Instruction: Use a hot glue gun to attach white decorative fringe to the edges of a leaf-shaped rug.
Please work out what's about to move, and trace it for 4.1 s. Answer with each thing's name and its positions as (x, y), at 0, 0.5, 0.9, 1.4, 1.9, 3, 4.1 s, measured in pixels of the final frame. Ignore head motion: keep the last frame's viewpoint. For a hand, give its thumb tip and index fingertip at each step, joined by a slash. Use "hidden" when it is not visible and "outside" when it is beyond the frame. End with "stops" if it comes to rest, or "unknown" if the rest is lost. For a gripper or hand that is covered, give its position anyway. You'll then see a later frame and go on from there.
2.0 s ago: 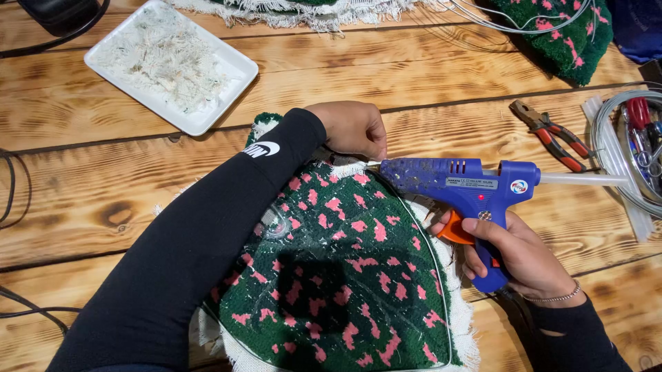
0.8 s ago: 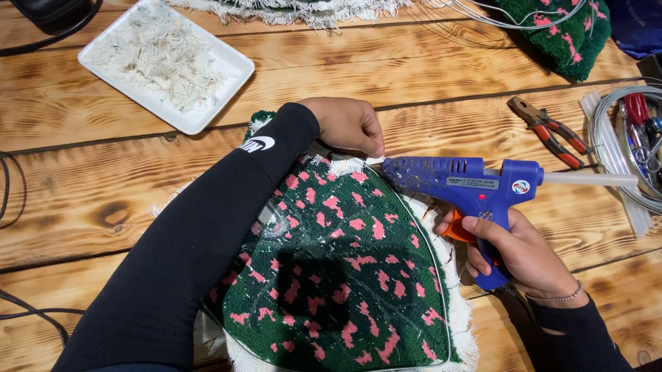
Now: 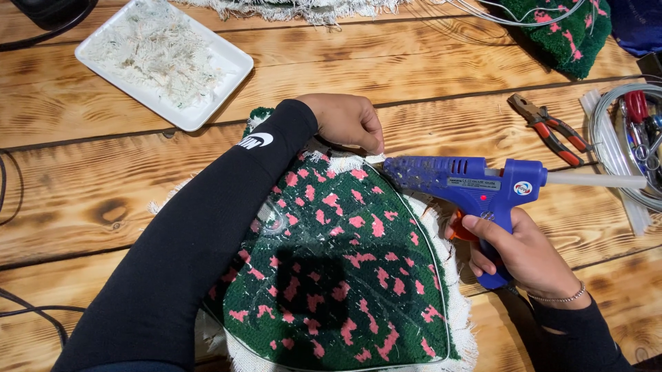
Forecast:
blue hot glue gun: (480, 190) (484, 194) (488, 200) (472, 197) (431, 226) (420, 239) (434, 236)
right hand: (468, 220)/(460, 229) (474, 223)/(468, 232) (479, 231)/(469, 237) (459, 229)/(462, 241) (438, 268)/(440, 247) (437, 280)/(435, 239) (451, 279)/(446, 242)

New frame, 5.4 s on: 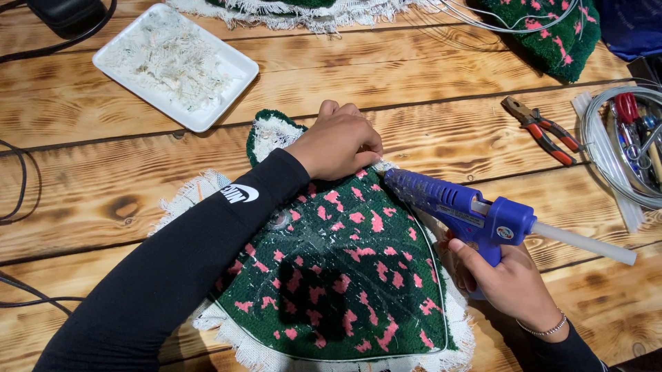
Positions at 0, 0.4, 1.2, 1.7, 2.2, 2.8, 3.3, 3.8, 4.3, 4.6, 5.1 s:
blue hot glue gun: (468, 215) (469, 216) (479, 221) (483, 224) (487, 227) (489, 226) (490, 226) (489, 225) (491, 226) stops
left hand: (378, 161)/(374, 161) (377, 163)/(374, 161) (359, 180)/(360, 175) (365, 186)/(359, 177) (366, 194)/(368, 171) (364, 194)/(362, 174) (363, 195)/(364, 174) (359, 194)/(357, 179) (357, 194)/(356, 169) stops
right hand: (454, 246)/(451, 247) (456, 248)/(450, 242) (467, 253)/(453, 255) (470, 256)/(451, 255) (474, 256)/(455, 250) (476, 256)/(455, 248) stops

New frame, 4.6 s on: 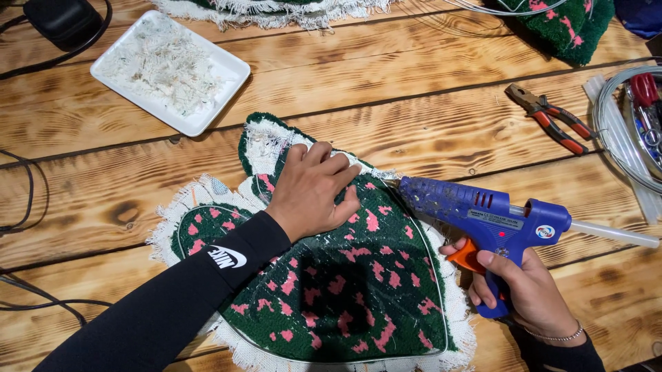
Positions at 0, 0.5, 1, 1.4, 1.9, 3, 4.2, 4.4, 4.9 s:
white rug fringe: (361, 166) (360, 167) (360, 167) (362, 168) (363, 169) (364, 170) (366, 172) (369, 171) (381, 170)
left hand: (353, 191)/(354, 169) (353, 192)/(351, 169) (360, 191)/(351, 172) (356, 191)/(354, 170) (357, 196)/(359, 173) (354, 195)/(358, 174) (359, 196)/(358, 177) (370, 192)/(353, 180) (379, 165)/(389, 149)

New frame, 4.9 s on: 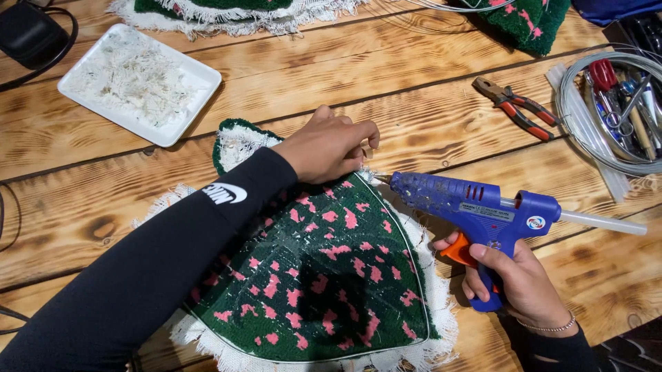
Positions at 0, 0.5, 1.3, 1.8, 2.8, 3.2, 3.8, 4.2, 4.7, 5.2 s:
blue hot glue gun: (486, 212) (476, 212) (473, 208) (476, 210) (471, 207) (463, 205) (461, 196) (459, 194) (460, 198) (464, 205)
left hand: (362, 165)/(371, 148) (350, 171)/(368, 139) (355, 169)/(365, 127) (353, 178)/(362, 139) (354, 153)/(365, 127) (356, 152)/(362, 141) (361, 156)/(368, 140) (359, 154)/(368, 138) stops
right hand: (476, 243)/(456, 239) (468, 245)/(449, 240) (463, 242)/(446, 236) (464, 243)/(446, 238) (461, 241)/(444, 236) (451, 237)/(435, 233) (451, 228)/(434, 227) (448, 226)/(435, 228) (448, 230)/(446, 242) (455, 237)/(455, 252)

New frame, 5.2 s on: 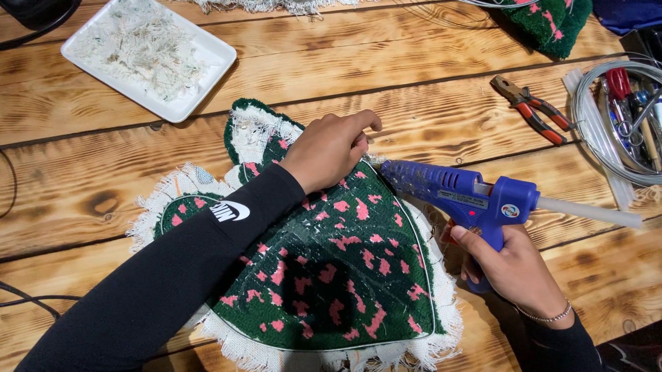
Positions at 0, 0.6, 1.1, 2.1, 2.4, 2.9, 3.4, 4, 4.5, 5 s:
blue hot glue gun: (469, 202) (474, 206) (447, 201) (444, 226) (476, 224) (486, 213) (480, 213) (483, 218) stops
left hand: (364, 143)/(375, 128) (362, 144)/(374, 129) (363, 144)/(373, 129) (362, 146)/(372, 134) (363, 143)/(364, 136) (371, 161)/(366, 159) (357, 175)/(357, 171) (355, 190)/(354, 172) (357, 195)/(364, 170) (355, 194)/(358, 174)
right hand: (457, 233)/(457, 247) (462, 239)/(462, 253) (440, 238)/(447, 224) (445, 269)/(443, 237) (464, 260)/(468, 257) (477, 246)/(459, 241) (470, 247)/(452, 247) (476, 249)/(456, 246) stops

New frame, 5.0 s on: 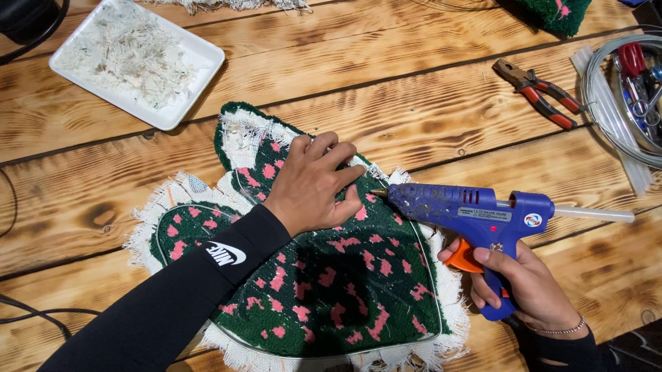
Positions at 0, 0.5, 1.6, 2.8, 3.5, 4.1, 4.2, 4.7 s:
white rug fringe: (361, 164) (362, 164) (361, 164) (374, 169) (375, 166) (375, 166) (374, 166) (373, 173)
left hand: (353, 192)/(356, 171) (355, 189)/(357, 168) (350, 192)/(354, 167) (367, 159)/(395, 125) (367, 164)/(391, 140) (369, 168)/(387, 146) (364, 168)/(379, 149) (360, 188)/(357, 182)

